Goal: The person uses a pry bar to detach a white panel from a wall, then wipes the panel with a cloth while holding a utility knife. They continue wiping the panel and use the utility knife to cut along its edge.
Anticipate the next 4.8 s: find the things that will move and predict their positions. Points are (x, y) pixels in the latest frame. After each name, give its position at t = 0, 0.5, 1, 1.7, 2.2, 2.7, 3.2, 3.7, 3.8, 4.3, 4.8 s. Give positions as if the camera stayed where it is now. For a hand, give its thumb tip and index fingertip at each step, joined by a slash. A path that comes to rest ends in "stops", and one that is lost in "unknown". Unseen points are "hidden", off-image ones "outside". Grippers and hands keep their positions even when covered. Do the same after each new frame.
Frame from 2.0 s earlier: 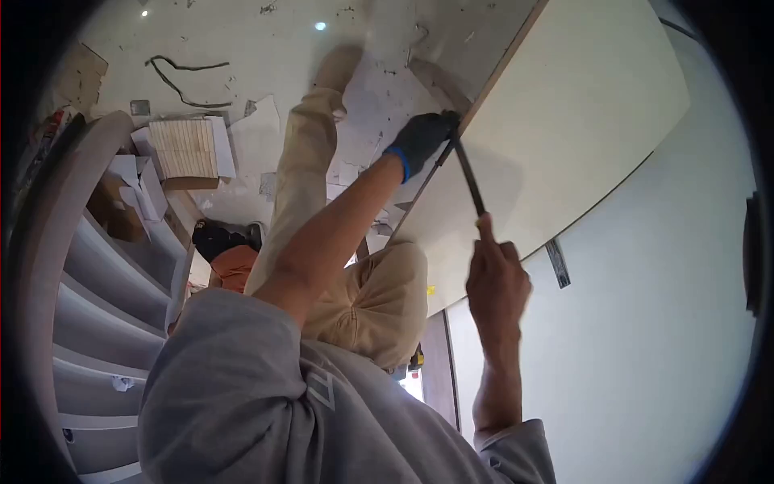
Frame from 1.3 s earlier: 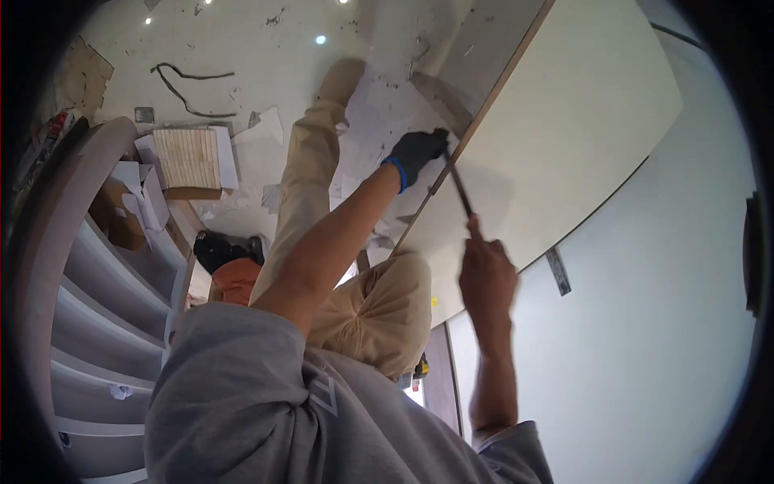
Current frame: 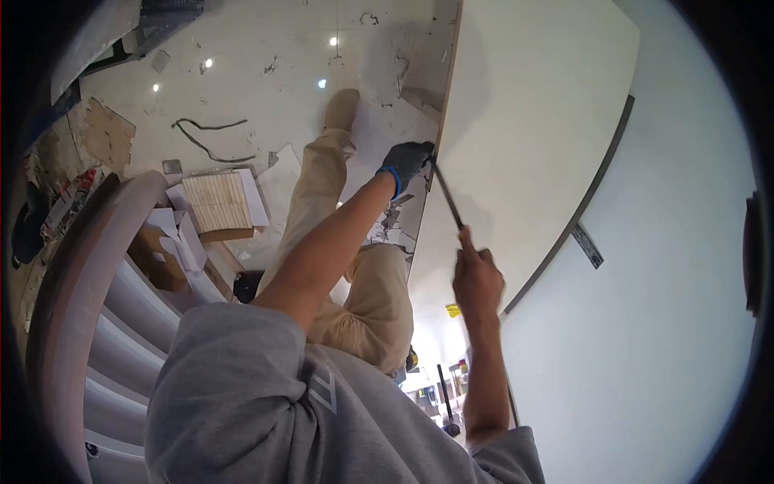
flat metal file with yellow and black handle: (451, 203) (447, 225) (453, 211) (444, 204) (437, 213) (426, 215) (422, 232) (423, 255) (429, 280) (447, 239) (443, 245)
left hand: (431, 146)/(430, 153) (410, 149)/(414, 150) (432, 142)/(433, 136) (431, 143)/(433, 145) (422, 148)/(425, 146) (412, 158)/(414, 156) (408, 177)/(412, 175) (409, 204)/(413, 200) (408, 220)/(414, 216) (426, 170)/(430, 167) (422, 180)/(427, 176)
right hand: (460, 253)/(466, 228) (454, 260)/(463, 237) (452, 265)/(463, 242) (444, 253)/(450, 230) (437, 259)/(443, 238) (429, 259)/(432, 238) (425, 269)/(427, 251) (425, 294)/(426, 277) (432, 318)/(434, 302) (446, 289)/(450, 269) (441, 287)/(445, 265)

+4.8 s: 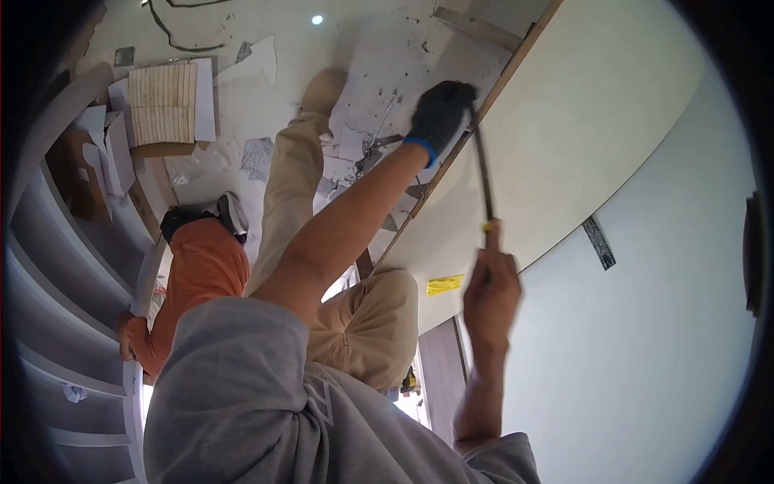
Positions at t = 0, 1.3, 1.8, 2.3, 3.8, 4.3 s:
flat metal file with yellow and black handle: (485, 185) (467, 147) (506, 157) (431, 206) (438, 225) (417, 235)
left hand: (469, 90)/(470, 91) (458, 71)/(464, 87) (484, 77)/(482, 63) (416, 141)/(416, 133) (421, 157)/(420, 149) (405, 171)/(405, 160)
right hand: (477, 248)/(491, 214) (483, 210)/(493, 180) (507, 228)/(519, 194) (434, 256)/(441, 229) (445, 280)/(450, 255) (427, 290)/(429, 267)

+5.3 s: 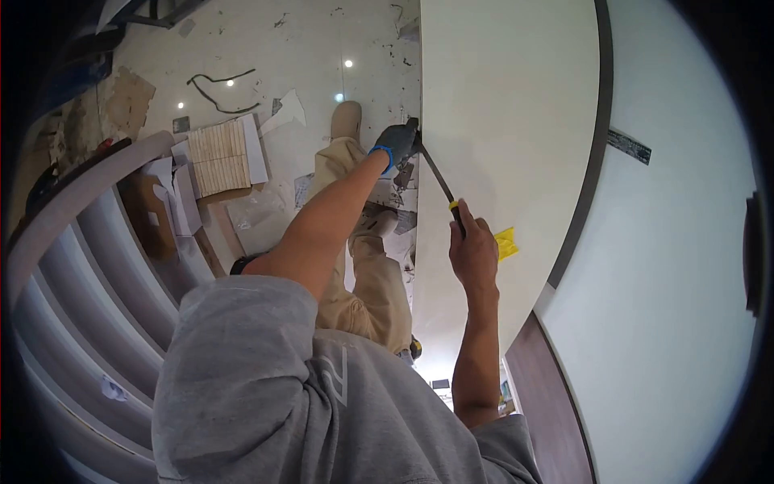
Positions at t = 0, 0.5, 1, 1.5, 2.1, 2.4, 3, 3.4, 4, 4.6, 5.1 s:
flat metal file with yellow and black handle: (444, 186) (420, 198) (446, 159) (439, 164) (433, 182) (446, 201) (427, 222) (424, 239) (431, 195) (453, 137) (440, 160)
left hand: (416, 116)/(411, 140) (395, 131)/(409, 149) (426, 95)/(424, 110) (422, 119)/(419, 113) (421, 134)/(414, 132) (422, 148)/(418, 146) (415, 176)/(412, 174) (418, 198)/(413, 196) (423, 155)/(421, 154) (429, 96)/(424, 91) (425, 122)/(424, 128)
right hand: (454, 222)/(461, 200) (423, 249)/(431, 223) (449, 213)/(454, 186) (437, 208)/(439, 184) (431, 221)/(432, 199) (440, 243)/(441, 218) (428, 257)/(427, 237) (423, 274)/(424, 256) (427, 231)/(430, 209) (443, 184)/(447, 165) (431, 188)/(433, 174)

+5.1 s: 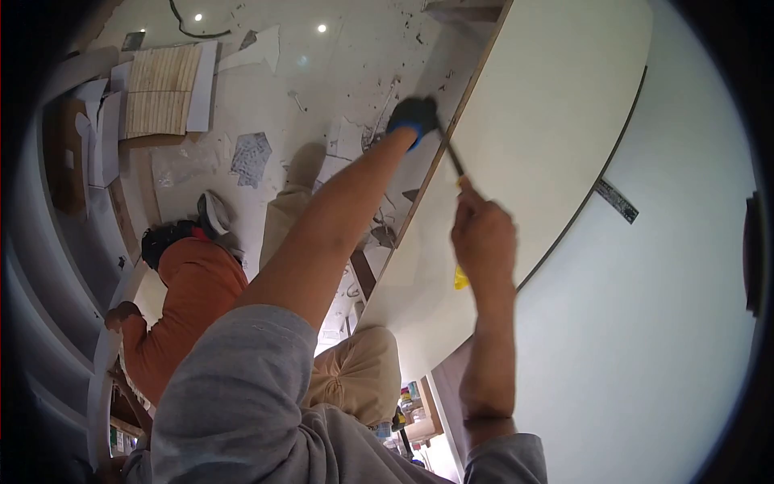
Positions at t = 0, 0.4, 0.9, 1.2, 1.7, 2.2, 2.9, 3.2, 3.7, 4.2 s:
flat metal file with yellow and black handle: (456, 162) (468, 156) (505, 141) (481, 135) (471, 168) (472, 173) (483, 156) (476, 159) (480, 152) (487, 150)
left hand: (435, 110)/(429, 116) (448, 106)/(439, 104) (464, 83)/(457, 78) (453, 88)/(448, 83) (442, 120)/(436, 114) (440, 131)/(437, 123) (446, 110)/(442, 112) (444, 121)/(438, 118) (448, 109)/(442, 108) (446, 108)/(444, 102)
right hand: (465, 201)/(467, 183) (480, 211)/(482, 190) (527, 186)/(524, 162) (502, 167)/(500, 148) (486, 209)/(486, 189) (501, 199)/(496, 190) (514, 186)/(505, 177) (504, 184)/(499, 177) (511, 174)/(504, 164) (512, 169)/(505, 162)

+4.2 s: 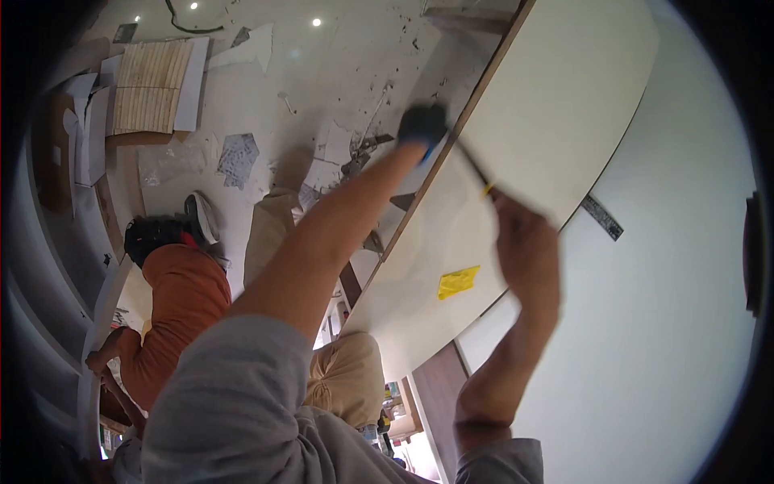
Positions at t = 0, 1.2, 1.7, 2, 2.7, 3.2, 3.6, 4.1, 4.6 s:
flat metal file with yellow and black handle: (478, 172) (430, 254) (393, 272) (391, 290) (385, 313) (396, 303) (384, 296) (391, 277) (382, 293)
left hand: (439, 122)/(438, 115) (412, 184)/(409, 178) (379, 209)/(375, 208) (381, 220)/(377, 215) (376, 241)/(374, 233) (385, 233)/(387, 220) (376, 233)/(373, 220) (378, 214)/(377, 210) (370, 217)/(367, 232)
right hand: (503, 204)/(497, 194) (434, 317)/(440, 289) (398, 319)/(405, 297) (393, 338)/(400, 316) (384, 356)/(393, 337) (394, 355)/(406, 333) (384, 342)/(390, 321) (392, 323)/(399, 302) (388, 341)/(395, 321)

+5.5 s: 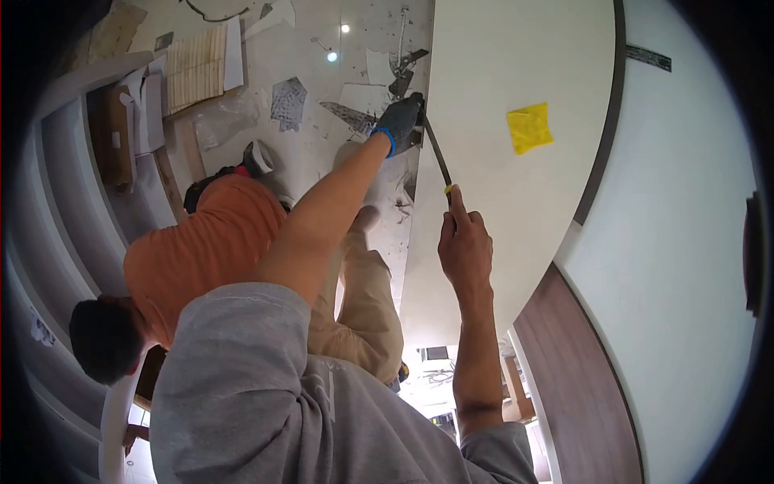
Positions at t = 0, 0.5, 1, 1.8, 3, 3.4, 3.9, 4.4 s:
flat metal file with yellow and black handle: (441, 163) (445, 186) (438, 201) (435, 237) (424, 229) (431, 211) (431, 198) (422, 219)
left hand: (421, 95)/(427, 109) (425, 118)/(427, 132) (415, 135)/(423, 147) (417, 177)/(417, 187) (410, 177)/(412, 183) (421, 162)/(421, 168) (416, 150)/(414, 150) (414, 168)/(415, 177)
right hand: (449, 216)/(455, 189) (448, 244)/(455, 212) (439, 247)/(444, 220) (434, 284)/(438, 256) (425, 268)/(428, 245) (427, 258)/(431, 229) (425, 234)/(429, 209) (418, 251)/(420, 230)

